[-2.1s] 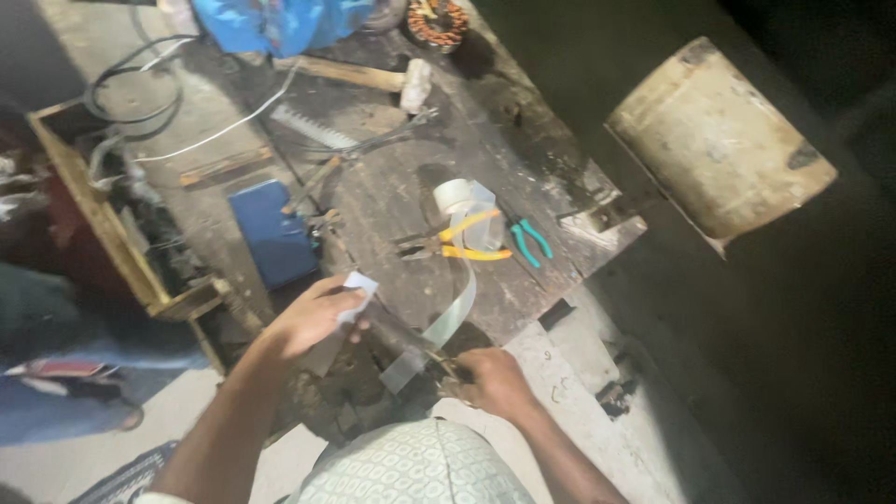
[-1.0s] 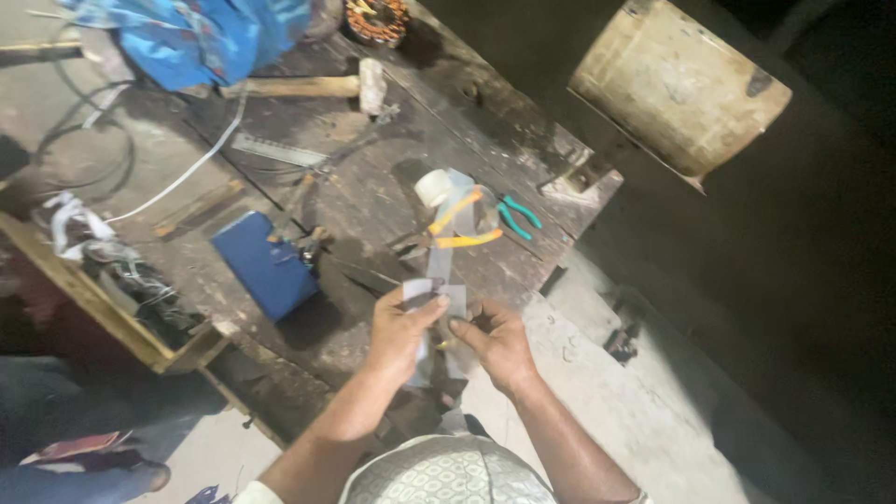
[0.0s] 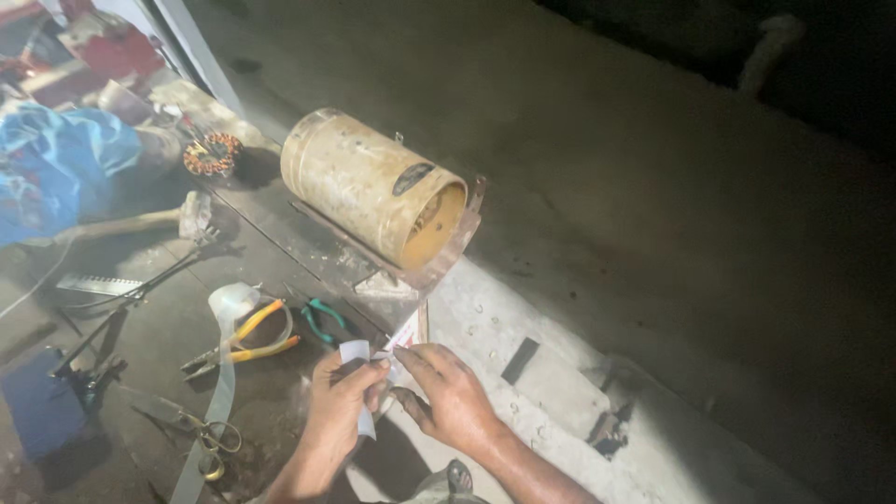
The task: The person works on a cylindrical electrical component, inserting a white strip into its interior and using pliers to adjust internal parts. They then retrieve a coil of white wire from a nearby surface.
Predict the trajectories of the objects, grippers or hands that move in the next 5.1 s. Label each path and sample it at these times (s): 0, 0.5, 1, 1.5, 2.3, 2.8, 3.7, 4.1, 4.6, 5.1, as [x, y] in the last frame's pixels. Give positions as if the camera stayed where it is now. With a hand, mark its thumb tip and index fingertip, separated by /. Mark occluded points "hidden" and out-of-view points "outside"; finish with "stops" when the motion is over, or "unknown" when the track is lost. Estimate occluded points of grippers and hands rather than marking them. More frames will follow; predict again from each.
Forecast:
beige cylindrical motor housing: [374, 190] [374, 190] [377, 203] [378, 201] [387, 207] [399, 192] [410, 193] [400, 199] stops
white insulation strip: [391, 364] [452, 291] [456, 261] [452, 260] [449, 256] [447, 251] [448, 254] [458, 251] [460, 248] [461, 244]
white insulation strip: [358, 379] [355, 347] [327, 106] [345, 98] [373, 103] [304, 121] [312, 119] [313, 124] [315, 126] [303, 148]
white insulation strip: [358, 379] [355, 347] [327, 106] [345, 98] [373, 103] [304, 121] [312, 119] [313, 124] [315, 126] [303, 148]
left hand: [382, 367]/[380, 360] [361, 309]/[362, 298] [346, 119]/[323, 98] [360, 102]/[342, 109] [368, 106]/[366, 103] [324, 104]/[312, 105] [339, 109]/[324, 109] [335, 117]/[337, 116] [334, 116]/[332, 123] [323, 136]/[318, 160]
right hand: [401, 396]/[400, 351] [461, 313]/[462, 286] [460, 280]/[466, 260] [455, 280]/[462, 260] [453, 277]/[459, 253] [451, 271]/[459, 255] [453, 271]/[458, 256] [456, 262]/[459, 251] [468, 267]/[455, 239] [475, 269]/[474, 254]

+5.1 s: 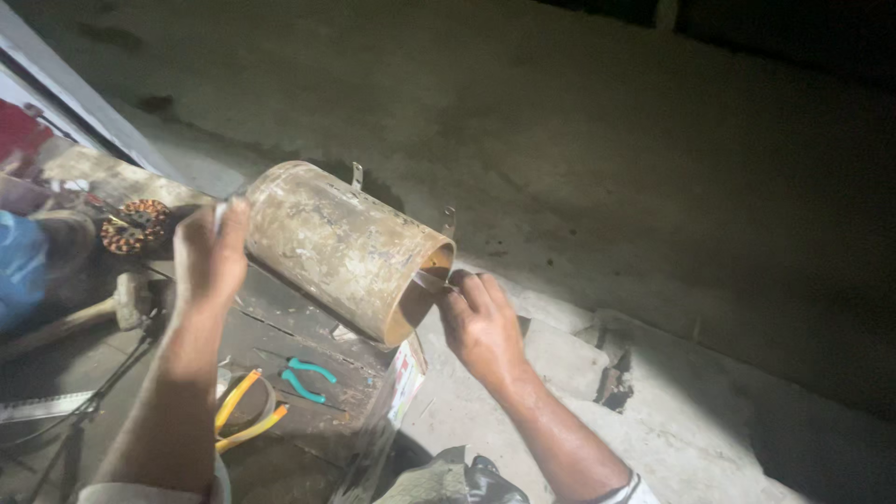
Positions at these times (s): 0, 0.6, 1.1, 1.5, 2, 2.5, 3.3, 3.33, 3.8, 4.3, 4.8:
beige cylindrical motor housing: [349, 252] [350, 257] [355, 270] [353, 268] [349, 266] [351, 264] [348, 268] [348, 269] [349, 271] [372, 262] [372, 262]
white insulation strip: [220, 218] [220, 257] hidden hidden hidden hidden hidden hidden hidden [190, 321] [453, 379]
white insulation strip: [220, 218] [220, 257] hidden hidden hidden hidden hidden hidden hidden [183, 313] [418, 377]
left hand: [239, 201]/[243, 225] [236, 223]/[243, 244] [298, 216]/[318, 210] [303, 212]/[326, 216] [280, 216]/[317, 207] [264, 226]/[304, 208] [277, 224]/[313, 211] [276, 226]/[313, 212] [282, 227]/[319, 211] [175, 290]/[199, 289] [451, 362]/[449, 348]
right hand: [449, 304]/[444, 289] [455, 298]/[440, 286] [453, 318]/[443, 297] [452, 312]/[449, 293] [432, 313]/[431, 288] [434, 308]/[430, 283] [426, 294]/[439, 285] [427, 292]/[439, 282] [429, 290]/[441, 303] [486, 314]/[486, 313] [471, 411]/[479, 392]

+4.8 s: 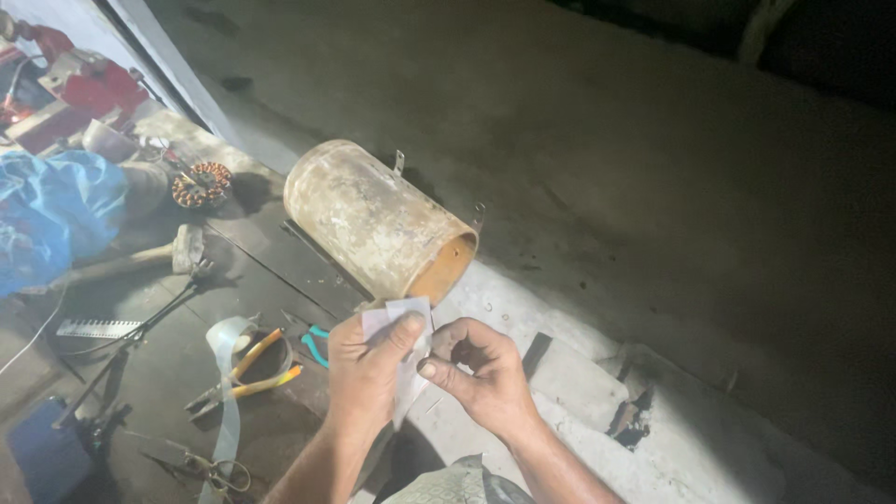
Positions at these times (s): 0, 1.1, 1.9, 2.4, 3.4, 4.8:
beige cylindrical motor housing: [379, 224] [379, 224] [379, 224] [346, 238] [351, 239] [342, 239]
white insulation strip: [412, 337] [437, 368] [413, 274] hidden hidden hidden
white insulation strip: [381, 330] hidden [236, 205] hidden hidden hidden
left hand: [412, 322]/[415, 312] [407, 384]/[417, 371] [257, 178]/[262, 181] [315, 189]/[333, 195] [308, 193]/[322, 202] [310, 202]/[324, 210]
right hand: [421, 367]/[434, 354] [438, 405]/[427, 359] [419, 290]/[417, 272] [415, 283]/[409, 247] [412, 285]/[417, 276] [399, 288]/[406, 257]

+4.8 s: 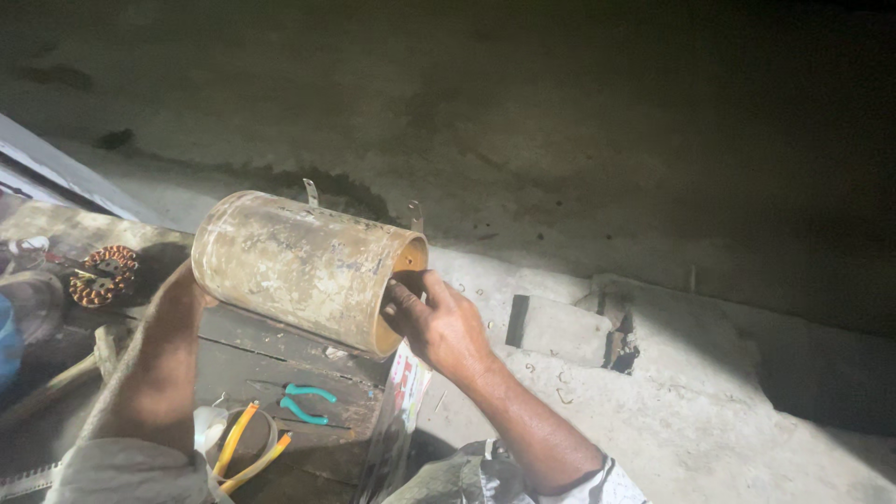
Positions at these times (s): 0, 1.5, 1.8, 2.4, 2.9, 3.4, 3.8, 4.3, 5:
beige cylindrical motor housing: [309, 273] [335, 272] stops
white insulation strip: hidden [255, 401] [408, 370] [431, 393] [430, 353] [427, 293] hidden hidden hidden
left hand: [257, 237]/[274, 241] [235, 397]/[222, 374] [393, 362]/[408, 336] [407, 413]/[406, 400] [370, 384]/[366, 355] [184, 236]/[197, 239] [249, 221]/[266, 217] [270, 249]/[278, 240] [271, 241]/[285, 240]
right hand: [391, 313]/[390, 279] [403, 376]/[412, 358] [407, 396]/[408, 385] [447, 428]/[433, 389] [438, 370]/[423, 350] [435, 306]/[431, 301] [438, 320]/[427, 268] [431, 321]/[430, 310] [421, 323]/[419, 307]

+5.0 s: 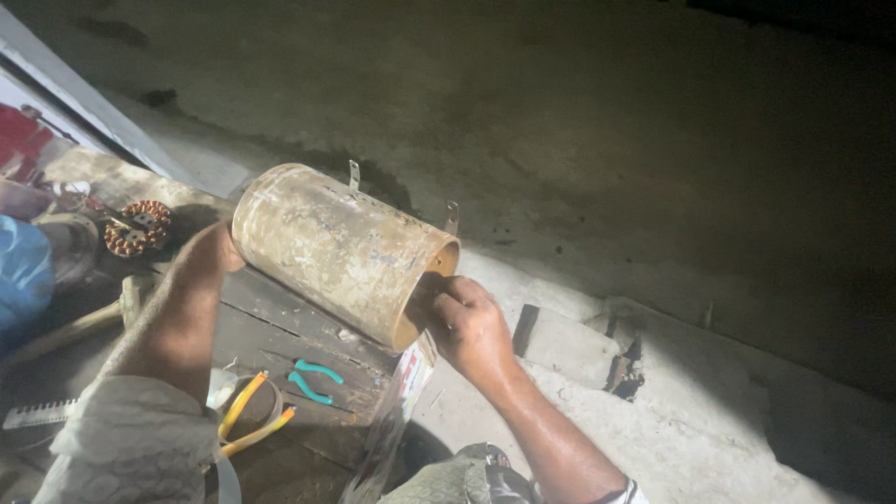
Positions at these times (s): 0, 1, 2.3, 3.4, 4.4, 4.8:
left hand: [284, 222]/[298, 222] [262, 234]/[299, 213] [278, 231]/[297, 220] [269, 232]/[290, 215] [208, 351]/[214, 351] [233, 496]/[209, 494]
right hand: [425, 316]/[424, 300] [431, 292]/[440, 293] [418, 292]/[431, 292] [416, 305]/[420, 289] [486, 308]/[497, 293] [456, 416]/[458, 400]

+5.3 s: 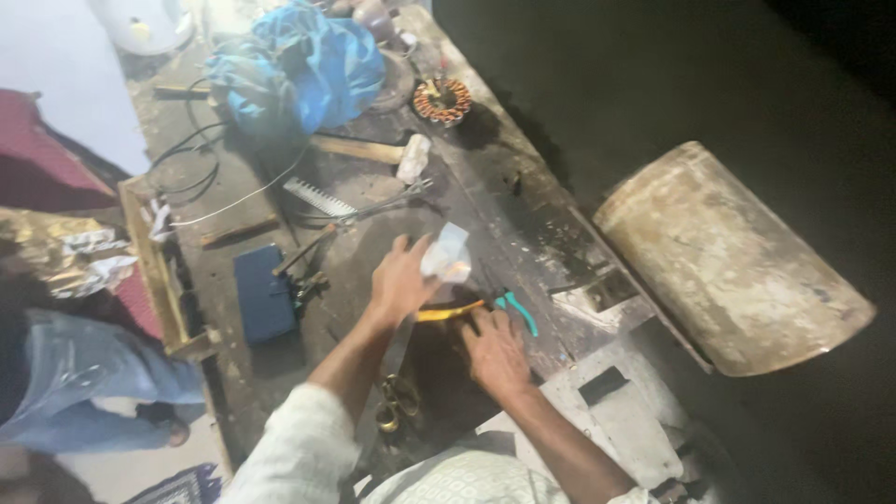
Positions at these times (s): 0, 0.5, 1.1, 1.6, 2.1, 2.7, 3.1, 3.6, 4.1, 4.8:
beige cylindrical motor housing: [734, 262] [734, 262] [734, 262] [734, 262] [734, 262] [673, 276] [690, 268] [752, 293] [689, 267] [653, 243]
yellow-handled pliers: [441, 315] [445, 312] [508, 381] [693, 479] outside outside outside outside outside [834, 489]
roll of translucent white film: [447, 258] [412, 191] [386, 210] [386, 210] [386, 210] [386, 210] [386, 210] [386, 210] hidden hidden
rusty metal cradle stand: [648, 297] [648, 297] [648, 297] [648, 297] [648, 297] [603, 302] [623, 314] [723, 379] stops
left hand: [437, 278]/[424, 236] [425, 210]/[415, 154] [450, 391]/[454, 360] [612, 473]/[628, 422] [564, 265]/[565, 254] [568, 231]/[567, 223] [552, 291]/[550, 261] [703, 486]/[712, 475] [752, 174]/[749, 130] [654, 138]/[616, 177]
right hand: [457, 349]/[457, 317] [455, 328]/[460, 320] [555, 465]/[621, 405] outside/[733, 470] outside outside outside outside outside [766, 482]/[836, 496]

